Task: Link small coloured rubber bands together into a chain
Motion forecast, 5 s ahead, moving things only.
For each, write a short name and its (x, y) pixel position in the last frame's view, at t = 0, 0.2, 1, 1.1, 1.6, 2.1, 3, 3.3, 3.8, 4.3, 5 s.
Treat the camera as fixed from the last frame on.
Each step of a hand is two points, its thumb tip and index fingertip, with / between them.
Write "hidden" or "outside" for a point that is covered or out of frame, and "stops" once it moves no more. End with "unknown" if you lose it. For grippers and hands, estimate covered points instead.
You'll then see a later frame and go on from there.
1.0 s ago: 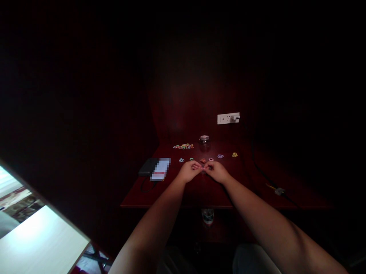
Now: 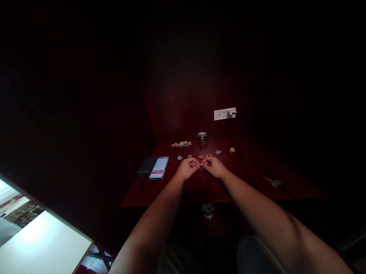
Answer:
right hand: (202, 165)/(202, 166) (202, 164)/(203, 166) (202, 164)/(203, 166) (202, 164)/(203, 166) (202, 166)/(203, 168) (205, 161)/(204, 163) (207, 157)/(209, 160) (205, 159)/(207, 161) (202, 163)/(202, 165) (203, 163)/(204, 166) (203, 165)/(204, 168)

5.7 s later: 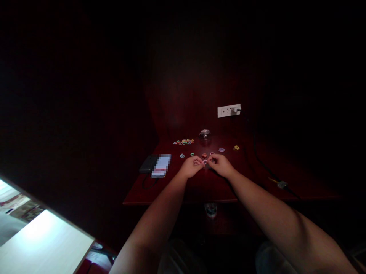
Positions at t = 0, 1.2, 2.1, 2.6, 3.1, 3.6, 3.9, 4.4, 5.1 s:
pink rubber band: (205, 162) (212, 153) stops
red-orange rubber band: hidden hidden hidden hidden hidden hidden (200, 137) (204, 149) (206, 154)
left hand: (206, 166)/(203, 164) (204, 162)/(204, 164) (205, 161)/(202, 164) (197, 150)/(196, 150) (194, 145)/(192, 145) (197, 138)/(200, 135) (199, 140)/(198, 137) (204, 150)/(200, 148) (207, 155)/(205, 154)
right hand: (207, 161)/(208, 164) (213, 152)/(213, 153) (210, 154)/(210, 154) (210, 154)/(210, 153) (211, 153)/(211, 153) (210, 138)/(211, 140) (232, 85)/(223, 90) (208, 150)/(205, 148) (208, 154)/(208, 156)

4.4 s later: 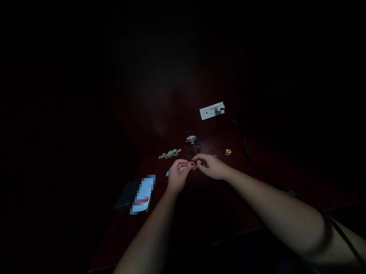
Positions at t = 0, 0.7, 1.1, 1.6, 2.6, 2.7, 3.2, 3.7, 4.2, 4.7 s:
red-orange rubber band: (192, 164) (196, 170) (198, 180) (197, 174) (195, 172) (195, 172) (196, 177) stops
left hand: (192, 165)/(188, 163) (197, 171)/(195, 169) (196, 182)/(196, 182) (198, 181)/(196, 174) (195, 172)/(194, 171) (195, 172)/(195, 171) (197, 180)/(196, 179) (197, 179)/(196, 179) (197, 179)/(196, 179) (195, 176)/(195, 183)
right hand: (196, 165)/(192, 162) (198, 169)/(198, 171) (202, 178)/(203, 181) (197, 175)/(200, 176) (196, 175)/(196, 172) (196, 174)/(197, 173) (197, 179)/(200, 179) (198, 178)/(203, 181) (197, 179)/(203, 181) (195, 173)/(203, 180)

